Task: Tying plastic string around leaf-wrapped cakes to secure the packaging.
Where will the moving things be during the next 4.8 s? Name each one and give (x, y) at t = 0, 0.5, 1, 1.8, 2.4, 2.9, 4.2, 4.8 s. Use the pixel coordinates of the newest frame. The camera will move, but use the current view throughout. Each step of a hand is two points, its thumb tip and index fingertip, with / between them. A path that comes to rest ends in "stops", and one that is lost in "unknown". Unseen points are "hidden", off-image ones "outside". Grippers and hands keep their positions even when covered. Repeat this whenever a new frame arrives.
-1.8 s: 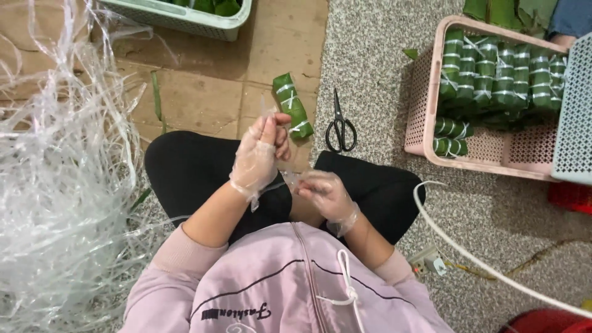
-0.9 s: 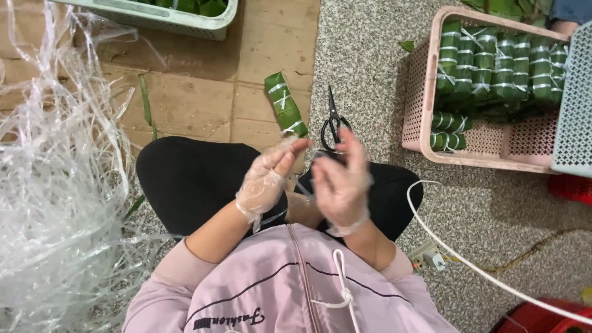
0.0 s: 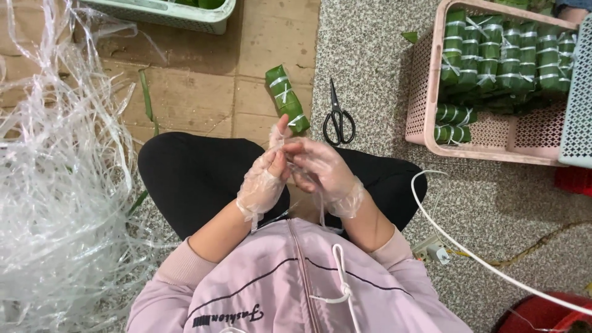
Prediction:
clear plastic string: (289, 159) (290, 157) (293, 167) (290, 164) (288, 161) (296, 168) (291, 170) (286, 171)
left hand: (284, 154)/(289, 126) (276, 156)/(286, 124) (289, 172)/(289, 169) (285, 175)/(292, 161) (289, 167)/(288, 157) (297, 170)/(295, 168) (289, 167)/(290, 165) (278, 161)/(272, 183)
right hand: (296, 156)/(286, 150) (292, 164)/(295, 158) (299, 163)/(295, 163) (298, 162)/(289, 155) (292, 158)/(289, 153) (300, 167)/(300, 163) (292, 169)/(294, 166) (293, 179)/(294, 176)

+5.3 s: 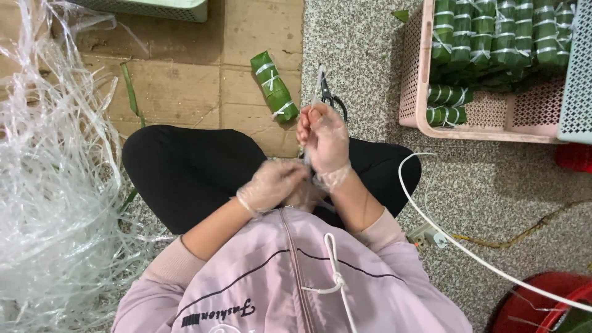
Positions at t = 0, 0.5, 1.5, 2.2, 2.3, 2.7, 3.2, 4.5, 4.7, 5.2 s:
green leaf-wrapped cake: (274, 88) (274, 88) (274, 88) (274, 88) (274, 88) (274, 88) (263, 91) (274, 109) (273, 116) (274, 115)
clear plastic string: (306, 157) (298, 142) (204, 169) (207, 138) (214, 142) (208, 132) (191, 124) (192, 118) (196, 156) (208, 154)
left hand: (307, 176)/(305, 168) (289, 159)/(292, 160) (34, 229)/outside (230, 110)/(242, 107) (245, 113)/(257, 110) (250, 96)/(259, 92) (246, 99)/(252, 106) (261, 109)/(267, 114) (260, 110)/(257, 121) (274, 114)/(271, 117)
right hand: (313, 109)/(309, 110) (314, 101)/(311, 106) (279, 152)/(274, 150) (335, 112)/(337, 119) (290, 142)/(292, 151) (290, 87)/(282, 98) (284, 86)/(285, 93) (283, 103)/(285, 109) (285, 109)/(286, 115) (277, 111)/(278, 108)

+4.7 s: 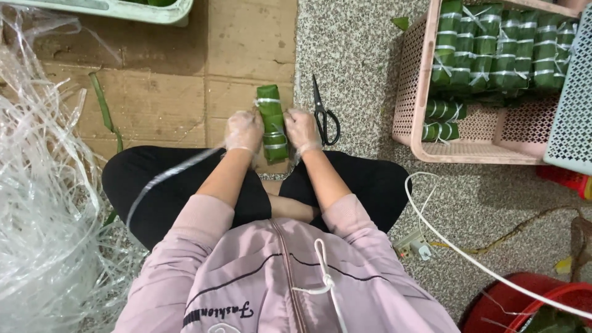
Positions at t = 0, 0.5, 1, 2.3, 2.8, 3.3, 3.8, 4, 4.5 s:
clear plastic string: (190, 163) (203, 163) (212, 145) (219, 131) (216, 137) (217, 135) (221, 133) (223, 131) (192, 115)
left hand: (256, 113)/(253, 123) (272, 119)/(268, 121) (274, 113)/(275, 106) (273, 117)/(268, 117) (274, 118)/(272, 118) (275, 118)/(272, 119) (275, 116)/(275, 115) (274, 118)/(276, 117) (273, 112)/(267, 117)
right hand: (284, 113)/(284, 118) (275, 117)/(277, 114) (264, 121)/(264, 120) (288, 139)/(289, 135) (287, 137)/(289, 137) (281, 135)/(285, 132) (287, 128)/(285, 126) (289, 115)/(292, 106) (298, 96)/(294, 100)

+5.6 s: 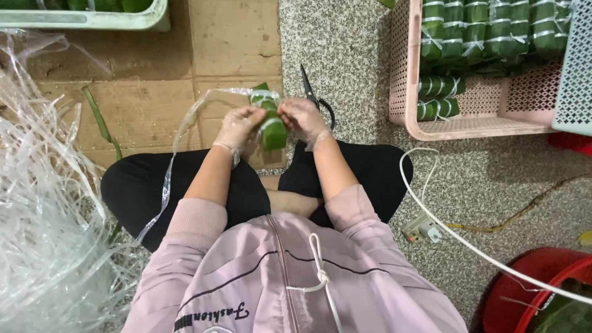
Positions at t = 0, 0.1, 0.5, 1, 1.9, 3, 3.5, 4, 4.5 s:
clear plastic string: (190, 115) (199, 123) (196, 122) (188, 118) (186, 145) (176, 145) (179, 149) (174, 146) (174, 143)
left hand: (266, 111)/(264, 111) (270, 128)/(267, 123) (269, 137)/(265, 136) (269, 128)/(264, 122) (267, 133)/(262, 126) (268, 128)/(266, 128) (268, 133)/(265, 134) (268, 131)/(260, 135) (273, 126)/(266, 130)
right hand: (282, 101)/(279, 107) (282, 110)/(282, 117) (276, 125)/(273, 121) (261, 131)/(261, 128) (270, 120)/(266, 119) (288, 125)/(289, 126) (276, 114)/(277, 122) (290, 113)/(289, 119) (270, 128)/(270, 127)

